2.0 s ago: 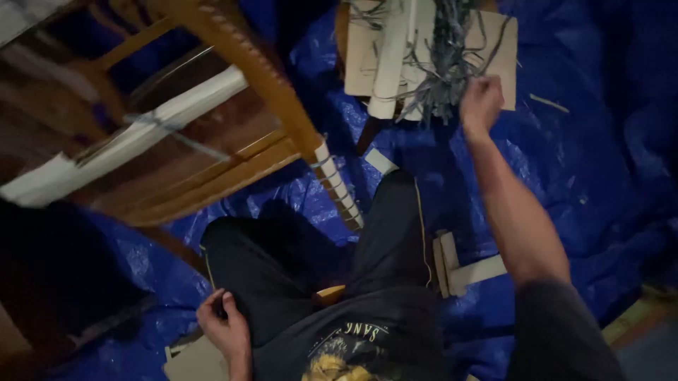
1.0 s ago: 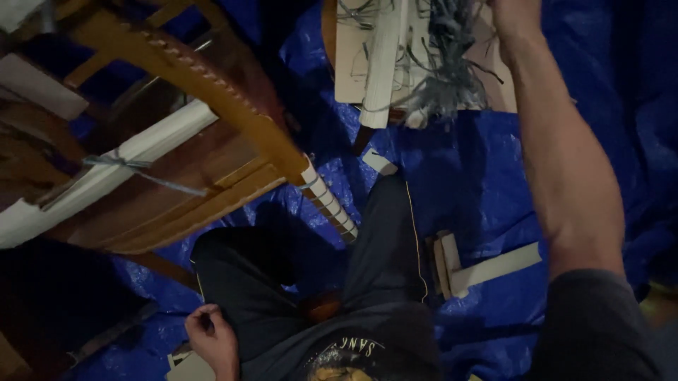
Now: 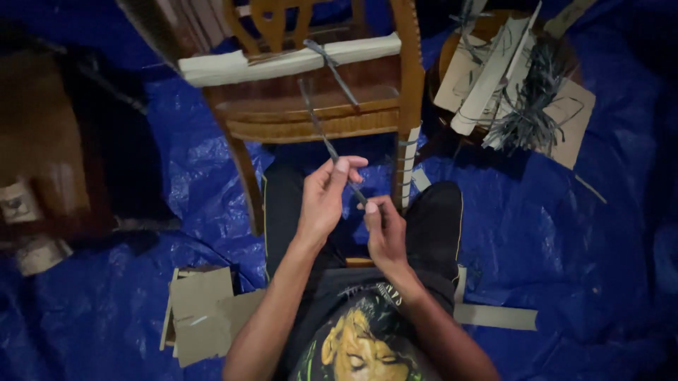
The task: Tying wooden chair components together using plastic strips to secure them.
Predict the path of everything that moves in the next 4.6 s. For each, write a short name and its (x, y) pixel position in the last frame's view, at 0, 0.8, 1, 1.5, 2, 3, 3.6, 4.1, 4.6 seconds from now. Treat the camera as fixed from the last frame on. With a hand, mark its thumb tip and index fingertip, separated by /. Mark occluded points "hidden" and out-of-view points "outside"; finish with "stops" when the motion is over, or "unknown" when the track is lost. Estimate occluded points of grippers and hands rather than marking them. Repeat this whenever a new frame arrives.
grey plastic strip: (339, 161) (349, 171) (329, 171) (290, 151) (288, 101) (277, 89) (261, 83) (259, 93) (251, 110)
left hand: (348, 164)/(362, 162) (278, 133)/(265, 123) (252, 102)/(238, 102) (246, 85)/(233, 72) (267, 79)/(267, 68) (267, 56)/(262, 54) (260, 79)/(259, 69) (267, 95)/(263, 89) (251, 103)/(247, 92)
right hand: (371, 205)/(365, 208) (356, 182)/(348, 185) (336, 181)/(330, 181) (288, 124)/(286, 125) (283, 91)/(280, 85) (280, 89)/(277, 105) (269, 76)/(270, 82) (261, 74)/(267, 89) (259, 95)/(254, 87)

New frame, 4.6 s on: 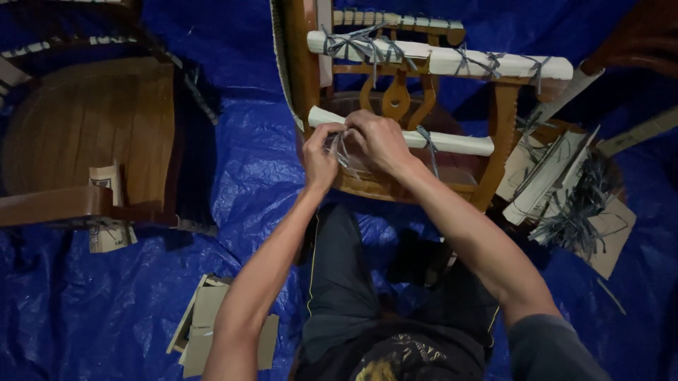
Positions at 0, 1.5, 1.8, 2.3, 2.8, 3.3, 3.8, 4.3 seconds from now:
grey plastic strip: (341, 144) (341, 126) (349, 136) (355, 142) (353, 126) (346, 120) (338, 112) (346, 118)
left hand: (341, 137)/(343, 127) (342, 138)/(343, 129) (340, 133)/(341, 132) (343, 125)/(343, 136) (333, 134)/(333, 132) (346, 128)/(339, 116) (346, 116)/(341, 119) (345, 124)/(341, 121)
right hand: (351, 132)/(349, 124) (346, 129)/(353, 127) (356, 143)/(351, 126) (357, 133)/(351, 123) (361, 110)/(361, 102) (348, 83)/(354, 79) (350, 121)/(351, 115) (358, 120)/(359, 114)

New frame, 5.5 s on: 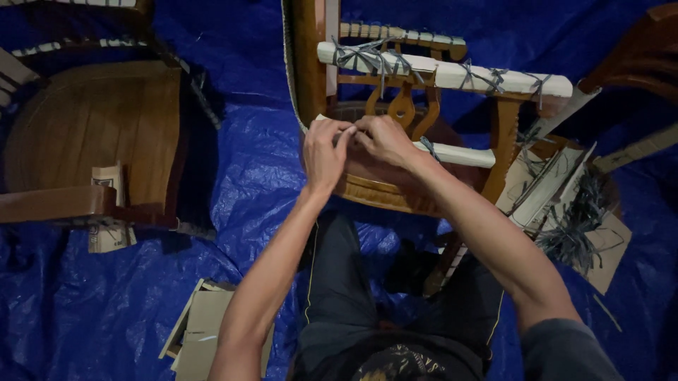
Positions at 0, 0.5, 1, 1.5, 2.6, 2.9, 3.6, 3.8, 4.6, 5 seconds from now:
bundle of grey plastic strips: (574, 224) (574, 224) (574, 224) (574, 224) (574, 224) (574, 224) (574, 224) (574, 224) (585, 228) (621, 237)
grey plastic strip: (353, 129) (352, 137) (349, 146) (345, 133) (357, 128) (360, 132) (396, 146) stops
left hand: (351, 128)/(348, 125) (348, 150)/(346, 149) (350, 141)/(353, 123) (353, 139)/(345, 123) (343, 116)/(341, 113) (344, 116)/(342, 112) (347, 249)/(347, 236) (348, 247)/(348, 235) (349, 251)/(348, 240) (355, 254)/(355, 244)
right hand: (354, 137)/(353, 129) (352, 133)/(356, 133) (354, 138)/(361, 134) (360, 147)/(360, 128) (369, 143)/(371, 134) (368, 145)/(372, 138) (539, 250)/(541, 250) (584, 263)/(588, 266) (587, 232)/(587, 238) (625, 241)/(629, 241)

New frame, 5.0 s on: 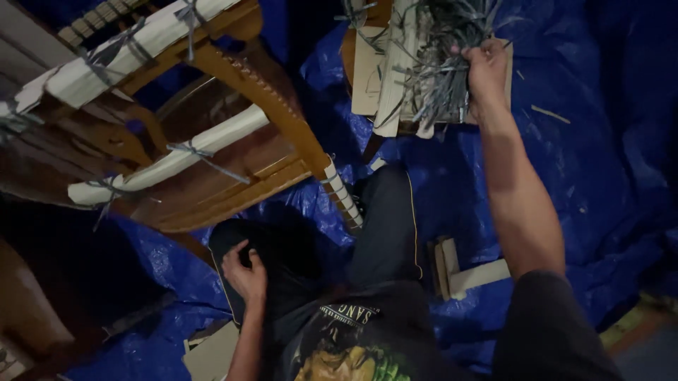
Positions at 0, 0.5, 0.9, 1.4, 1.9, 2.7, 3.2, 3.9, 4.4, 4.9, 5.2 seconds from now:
bundle of grey plastic strips: (450, 55) (474, 53) (475, 63) (476, 65) (474, 61) (484, 66) (446, 74) (429, 86) (473, 43) (436, 60) (436, 60)
grey plastic strip: hidden hidden hidden hidden hidden hidden hidden (340, 78) (266, 169) (223, 222) (256, 186)
left hand: (252, 251)/(245, 242) (259, 256)/(255, 246) (261, 257)/(255, 248) (274, 242)/(270, 234) (333, 178)/(332, 164) (317, 230)/(316, 220) (365, 137)/(357, 117) (319, 63)/(316, 63) (192, 182)/(196, 184) (218, 237)/(221, 237) (242, 228)/(248, 228)
right hand: (469, 50)/(475, 45) (497, 36)/(504, 38) (498, 54)/(500, 46) (486, 59)/(481, 41) (493, 69)/(487, 52) (519, 40)/(512, 35) (466, 94)/(458, 83) (455, 107)/(450, 90) (477, 47)/(490, 38) (424, 100)/(439, 76) (307, 196)/(297, 198)

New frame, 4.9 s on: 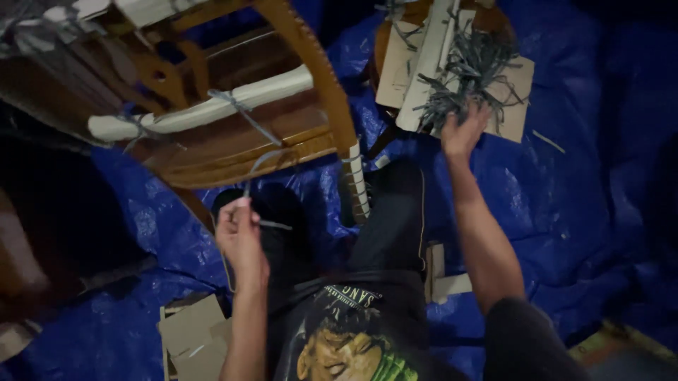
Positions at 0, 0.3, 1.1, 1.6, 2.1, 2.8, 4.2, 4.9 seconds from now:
grey plastic strip: (250, 190) (288, 162) (258, 201) (204, 163) (186, 151) (158, 150) (132, 104) (177, 111)
left hand: (243, 204)/(246, 205) (267, 200)/(272, 201) (253, 210)/(258, 211) (116, 208)/(112, 202) (162, 110)/(148, 104) (121, 121)/(117, 113) (141, 144)/(119, 113) (163, 130)/(151, 102)
right hand: (453, 113)/(472, 93) (336, 180)/(325, 181) (262, 160)/(256, 168) (200, 133)/(196, 137) (183, 127)/(180, 122) (174, 165)/(172, 166) (111, 50)/(113, 48) (210, 133)/(212, 120)

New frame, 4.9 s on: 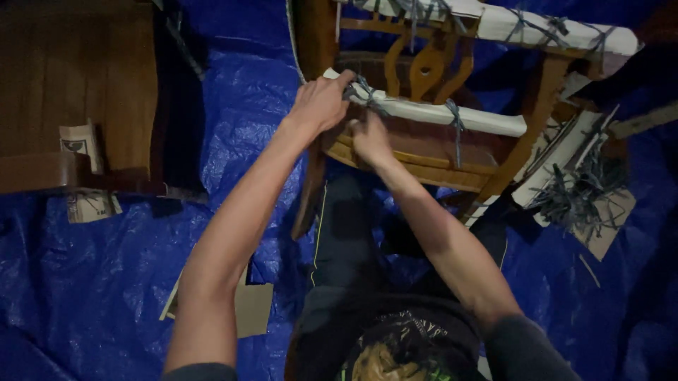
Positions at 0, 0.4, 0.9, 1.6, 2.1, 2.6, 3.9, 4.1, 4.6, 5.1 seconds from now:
grey plastic strip: (351, 92) (350, 85) (351, 77) (341, 90) (338, 95) (309, 110) (330, 112) (328, 98) (313, 97) (325, 88)
left hand: (345, 104)/(350, 77) (342, 92)/(346, 69) (334, 92)/(336, 83) (327, 97)/(335, 67) (341, 99)/(338, 107) (319, 100)/(317, 97) (310, 130)/(308, 131) (297, 113)/(297, 111) (308, 78)/(307, 78) (322, 98)/(321, 84)
right hand: (354, 122)/(358, 112) (341, 120)/(342, 100) (331, 104)/(335, 93) (339, 115)/(334, 110) (335, 120)/(330, 117) (330, 107)/(322, 89) (326, 71)/(327, 59) (321, 73)/(321, 68) (318, 84)/(320, 87) (336, 97)/(327, 85)

